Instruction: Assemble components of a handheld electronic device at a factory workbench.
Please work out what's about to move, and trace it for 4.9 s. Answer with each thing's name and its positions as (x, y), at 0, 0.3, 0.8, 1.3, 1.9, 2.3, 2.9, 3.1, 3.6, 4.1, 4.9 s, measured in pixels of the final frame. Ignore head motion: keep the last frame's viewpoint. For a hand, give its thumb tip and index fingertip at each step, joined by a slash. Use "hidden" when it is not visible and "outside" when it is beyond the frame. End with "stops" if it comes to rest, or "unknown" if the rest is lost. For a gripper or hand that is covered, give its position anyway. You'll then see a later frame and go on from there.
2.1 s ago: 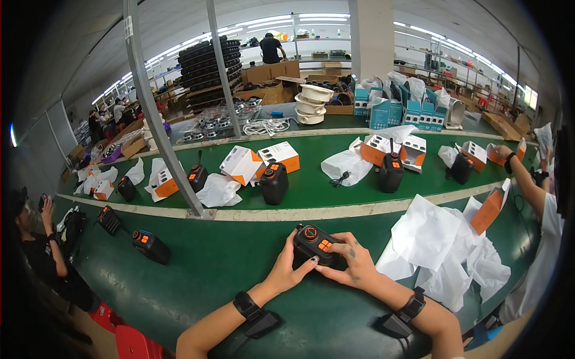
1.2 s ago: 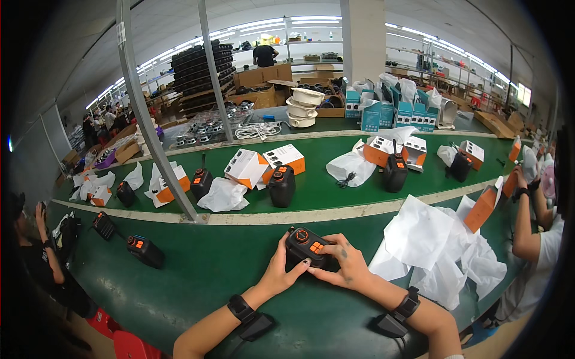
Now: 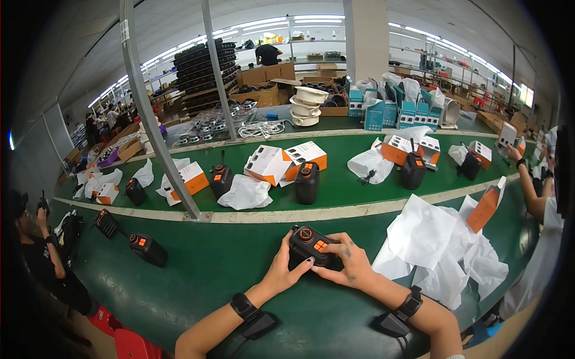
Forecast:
black portable speaker with orange buttons: (312, 247) (301, 251) (293, 254) (290, 254) (286, 252) (283, 250) (279, 250) (279, 250) (275, 249) (271, 252) (268, 252)
left hand: (311, 261)/(294, 229) (297, 263)/(292, 226) (293, 261)/(288, 230) (289, 260)/(284, 230) (283, 254)/(277, 229) (278, 251)/(271, 229) (243, 233)/(252, 227) (246, 235)/(254, 232) (248, 233)/(257, 226) (245, 235)/(251, 231) (232, 232)/(239, 232)
right hand: (315, 270)/(323, 247) (306, 278)/(308, 258) (300, 280)/(301, 260) (294, 280)/(298, 256) (289, 277)/(291, 252) (284, 277)/(288, 253) (281, 275)/(289, 249) (279, 276)/(287, 250) (278, 273)/(287, 251) (275, 275)/(283, 253) (271, 275)/(278, 252)

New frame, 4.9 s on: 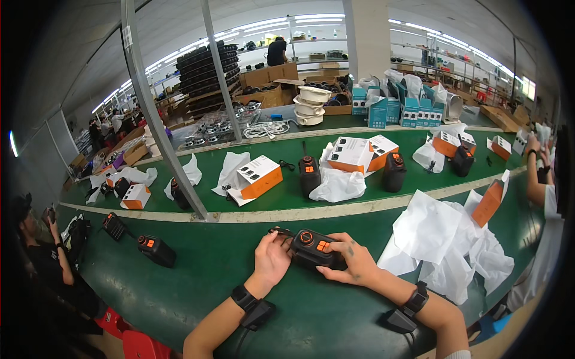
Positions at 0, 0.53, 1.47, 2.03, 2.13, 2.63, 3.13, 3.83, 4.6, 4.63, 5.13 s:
black portable speaker with orange buttons: (314, 250) (310, 249) (304, 248) (299, 249) (298, 248) (295, 249) (279, 253) (251, 186) (205, 195) stops
black portable speaker with orange buttons: (180, 194) (180, 194) (180, 194) (180, 194) (180, 194) (180, 194) (180, 194) (187, 191) (143, 283) (144, 283) (184, 278)
left hand: (275, 232)/(281, 231) (263, 229)/(270, 235) (266, 227)/(271, 229) (264, 228)/(270, 227) (264, 228)/(269, 227) (264, 229)/(268, 229) (241, 206)/(233, 205) (203, 180)/(212, 184) (241, 274)/(251, 273) (240, 273)/(249, 271) (256, 256)/(272, 254)
right hand: (320, 272)/(325, 249) (319, 272)/(324, 249) (315, 270)/(322, 248) (313, 270)/(321, 248) (312, 270)/(321, 248) (311, 270)/(319, 248) (307, 272)/(314, 241) (257, 200)/(271, 178) (261, 277)/(268, 236) (263, 281)/(271, 237) (263, 311)/(264, 259)

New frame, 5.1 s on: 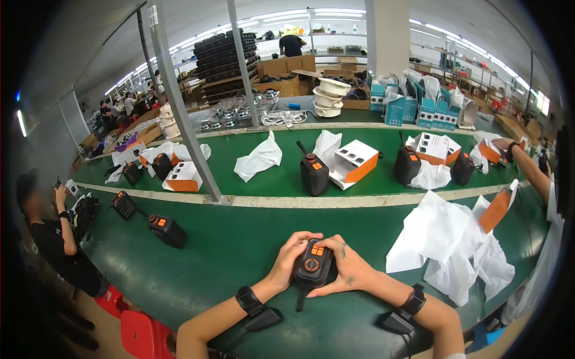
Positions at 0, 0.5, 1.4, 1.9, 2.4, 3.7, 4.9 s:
black portable speaker with orange buttons: (314, 264) (304, 248) (312, 247) (306, 248) (305, 249) (302, 246) (265, 251)
left hand: (307, 243)/(320, 241) (287, 233)/(292, 233) (283, 264)/(279, 223) (276, 265)/(269, 221) (278, 263)/(266, 222) (278, 262)/(277, 229) (269, 254)/(253, 220)
right hand: (313, 298)/(318, 245) (314, 278)/(326, 248) (290, 282)/(287, 258) (287, 283)/(284, 259) stops

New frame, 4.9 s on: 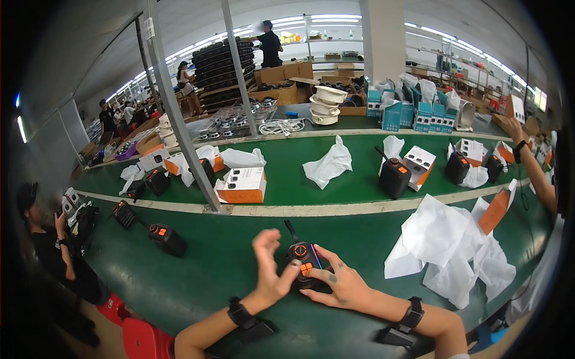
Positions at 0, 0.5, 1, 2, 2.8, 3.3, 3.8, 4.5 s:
black portable speaker with orange buttons: (305, 266) (304, 264) (302, 265) (299, 262) (296, 265) (293, 264) (291, 264) (286, 264)
right hand: (307, 295)/(304, 271) (303, 290)/(304, 268) (299, 291)/(300, 267) (302, 292)/(299, 269) (298, 296)/(297, 272) (295, 294)/(294, 271) (292, 293)/(291, 270) (289, 294)/(288, 270)

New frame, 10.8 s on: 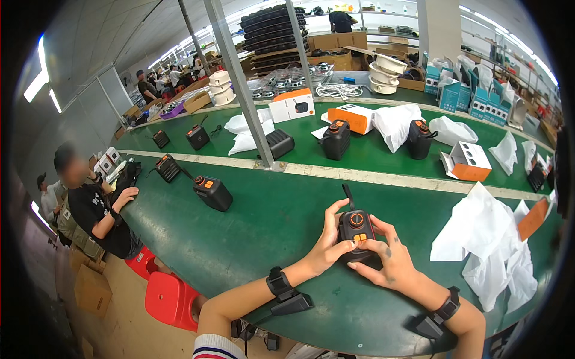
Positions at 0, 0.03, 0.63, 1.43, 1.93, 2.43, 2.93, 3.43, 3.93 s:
right hand: (354, 268)/(361, 241) (354, 268)/(362, 241) (354, 269)/(362, 243) (353, 270)/(366, 236) (353, 271)/(364, 242) (351, 270)/(372, 229) (350, 269)/(366, 231) (351, 268)/(361, 234) (352, 268)/(362, 235)

